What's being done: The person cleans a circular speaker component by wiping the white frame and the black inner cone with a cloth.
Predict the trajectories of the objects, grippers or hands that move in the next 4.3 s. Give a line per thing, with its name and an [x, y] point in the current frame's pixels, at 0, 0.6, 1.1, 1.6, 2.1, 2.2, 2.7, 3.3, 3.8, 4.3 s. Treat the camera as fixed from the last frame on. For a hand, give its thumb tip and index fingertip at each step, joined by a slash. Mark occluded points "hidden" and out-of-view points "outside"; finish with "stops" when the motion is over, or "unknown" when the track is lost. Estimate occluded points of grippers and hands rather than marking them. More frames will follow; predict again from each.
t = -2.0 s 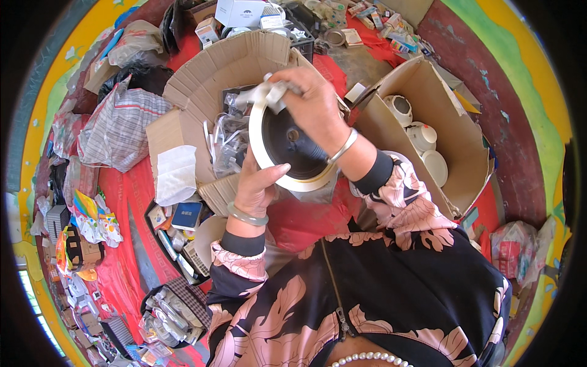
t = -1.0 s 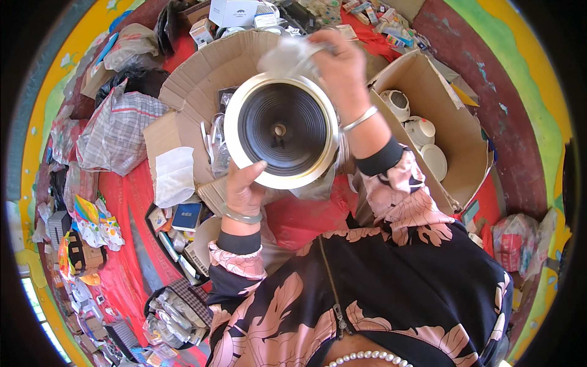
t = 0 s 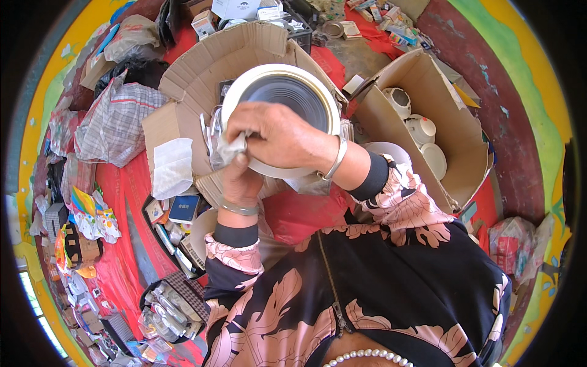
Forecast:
round black speaker with white rim: [281, 117] [160, 127] [137, 150] [147, 145] [137, 147] [146, 143] [167, 131] [185, 123] [181, 124] [243, 106]
soiled white wipe: [231, 148] [281, 111] [254, 113] [188, 123] [150, 133] [155, 133] stops
gray cloth: [312, 184] [312, 184] [312, 184] [312, 184] [312, 184] [312, 184] [289, 175] [363, 83] [333, 56] [167, 133]
left hand: [237, 157]/[244, 124] [131, 183]/[131, 142] [121, 201]/[120, 165] [140, 195]/[145, 161] [136, 194]/[140, 148] [142, 187]/[148, 150] [143, 177]/[145, 140] [159, 173]/[165, 134] [158, 167]/[163, 134] [206, 162]/[215, 116]
right hand: [248, 140]/[235, 137] [289, 94]/[282, 95] [246, 94]/[249, 96] [223, 77]/[228, 77] [230, 86]/[234, 88] [233, 90]/[237, 92] [308, 145]/[305, 121] [412, 47]/[399, 44] [389, 33]/[372, 24] [237, 156]/[206, 134]

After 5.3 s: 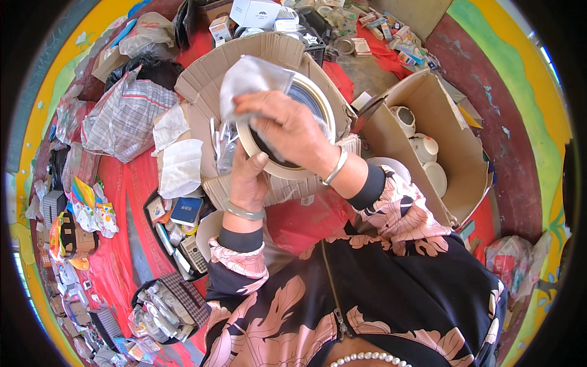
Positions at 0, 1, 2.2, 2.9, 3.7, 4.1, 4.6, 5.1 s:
round black speaker with white rim: [286, 127] [289, 130] [284, 126] [254, 116] [239, 112] [224, 115] [219, 116] [218, 116]
gray cloth: [252, 84] [281, 78] [275, 102] [336, 83] [259, 122] [256, 115] [335, 87] [267, 100]
left hand: [264, 155]/[259, 120] [263, 157]/[265, 123] [268, 155]/[260, 122] [223, 149]/[226, 124] [198, 152]/[219, 129] [184, 153]/[197, 119] [178, 160]/[182, 128] [180, 163]/[185, 130]
right hand: [258, 121]/[241, 108] [284, 94]/[274, 82] [276, 113]/[263, 106] [349, 57]/[336, 46] [245, 169]/[218, 151] [276, 174]/[251, 174] [352, 72]/[335, 54] [285, 119]/[270, 93]

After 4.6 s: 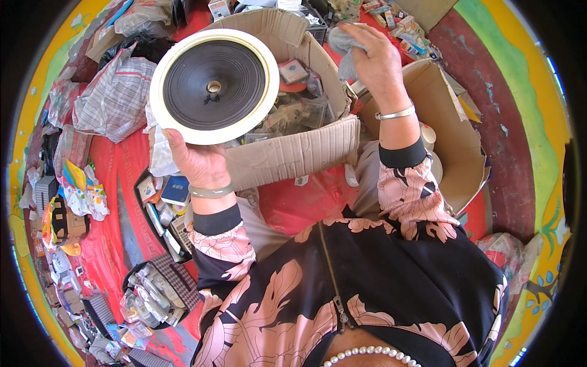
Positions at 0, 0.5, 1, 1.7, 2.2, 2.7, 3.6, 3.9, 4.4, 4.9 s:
round black speaker with white rim: [215, 86] [213, 86] [208, 86] [242, 85] [282, 103] [280, 98] [283, 96] [271, 93] [288, 100] [265, 90]
gray cloth: [346, 50] [269, 65] [294, 111] [303, 66] [309, 54] [383, 44] [289, 71] [309, 84] [316, 64] [297, 84]
left hand: [169, 130]/[175, 99] [170, 134]/[178, 101] [166, 135]/[176, 102] [208, 141]/[209, 103] [248, 149]/[249, 102] [224, 132]/[236, 99] [247, 132]/[253, 95] [225, 124]/[237, 93] [249, 130]/[256, 95] [234, 126]/[235, 94]
right hand: [356, 48]/[340, 29] [285, 91]/[270, 63] [313, 80]/[300, 61] [305, 62]/[308, 39] [319, 59]/[307, 27] [425, 28]/[424, 15] [275, 93]/[259, 76] [306, 137]/[288, 144] [269, 98]/[260, 86] [309, 84]/[304, 78]

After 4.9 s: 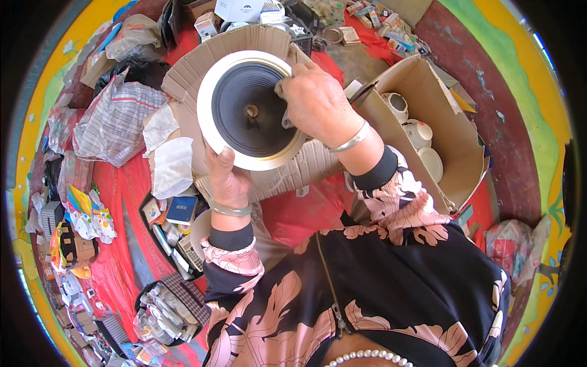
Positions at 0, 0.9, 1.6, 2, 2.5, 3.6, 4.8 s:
round black speaker with white rim: [252, 111] [255, 111] [237, 107] [224, 107] [238, 102] [229, 102] [238, 103]
gray cloth: [283, 101] [245, 118] [253, 122] [300, 150] [334, 186] [319, 79] [257, 120]
left hand: [226, 150]/[225, 117] [229, 158]/[228, 120] [202, 164]/[209, 122] [180, 165]/[193, 122] [179, 150]/[202, 100] [177, 163]/[194, 113] [188, 145]/[223, 119]
right hand: [295, 100]/[290, 95] [255, 118]/[239, 110] [263, 115]/[247, 102] [326, 191]/[316, 198] [315, 291]/[299, 294] [351, 56]/[346, 31] [260, 180]/[241, 177]

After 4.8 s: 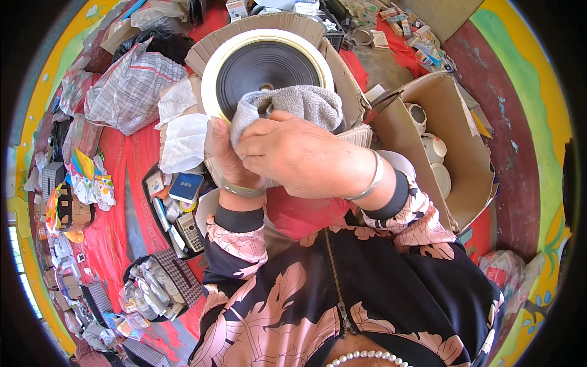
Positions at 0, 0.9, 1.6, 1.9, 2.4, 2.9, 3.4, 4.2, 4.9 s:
round black speaker with white rim: [267, 87] [257, 88] [297, 112] [308, 118] [293, 108] [253, 90] [258, 90] [271, 90] [284, 99]
gray cloth: [286, 107] [312, 69] [309, 64] [310, 70] [333, 74] [340, 112] [312, 150] [326, 150] [295, 61]
left hand: [209, 121]/[248, 100] [208, 132]/[221, 99] [261, 140]/[265, 107] [283, 142]/[286, 108] [250, 131]/[256, 105] [199, 131]/[212, 100] [202, 121]/[217, 94] [216, 118]/[232, 92] [261, 122]/[259, 96]
right hand: [279, 169]/[261, 163] [313, 70]/[318, 36] [319, 73]/[311, 37] [315, 73]/[308, 46] [332, 65]/[329, 45] [339, 64]/[318, 60] [315, 87]/[301, 91] [326, 88]/[317, 92] [303, 89]/[285, 71]

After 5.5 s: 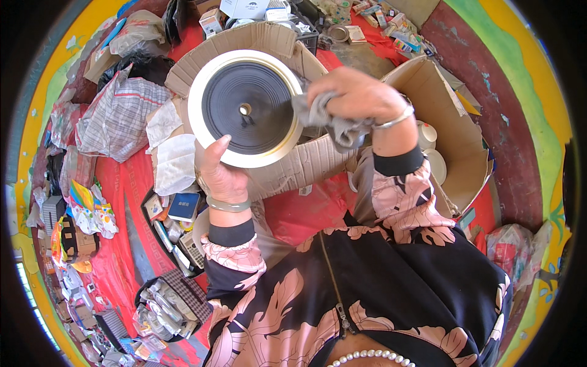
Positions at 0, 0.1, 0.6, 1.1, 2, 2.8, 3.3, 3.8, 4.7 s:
round black speaker with white rim: [246, 109] [244, 108] [252, 110] [257, 110] [260, 109] [252, 107] [250, 108] [246, 109] [243, 108]
gray cloth: [330, 117] [338, 101] [271, 90] [276, 109] [297, 107] [334, 159] [270, 105] [283, 179] [240, 174]
left hand: [223, 138]/[222, 115] [221, 135]/[221, 113] [235, 138]/[233, 116] [237, 143]/[237, 117] [226, 138]/[234, 112] [200, 138]/[218, 108] [207, 138]/[220, 111] [198, 137]/[217, 112] [197, 139]/[225, 115]
right hand: [330, 109]/[314, 107] [337, 84]/[317, 69] [276, 109]/[269, 102] [284, 98]/[274, 91] [288, 73]/[286, 64] [325, 136]/[307, 135] [274, 99]/[269, 93] [277, 160]/[264, 157] [243, 158]/[230, 149]

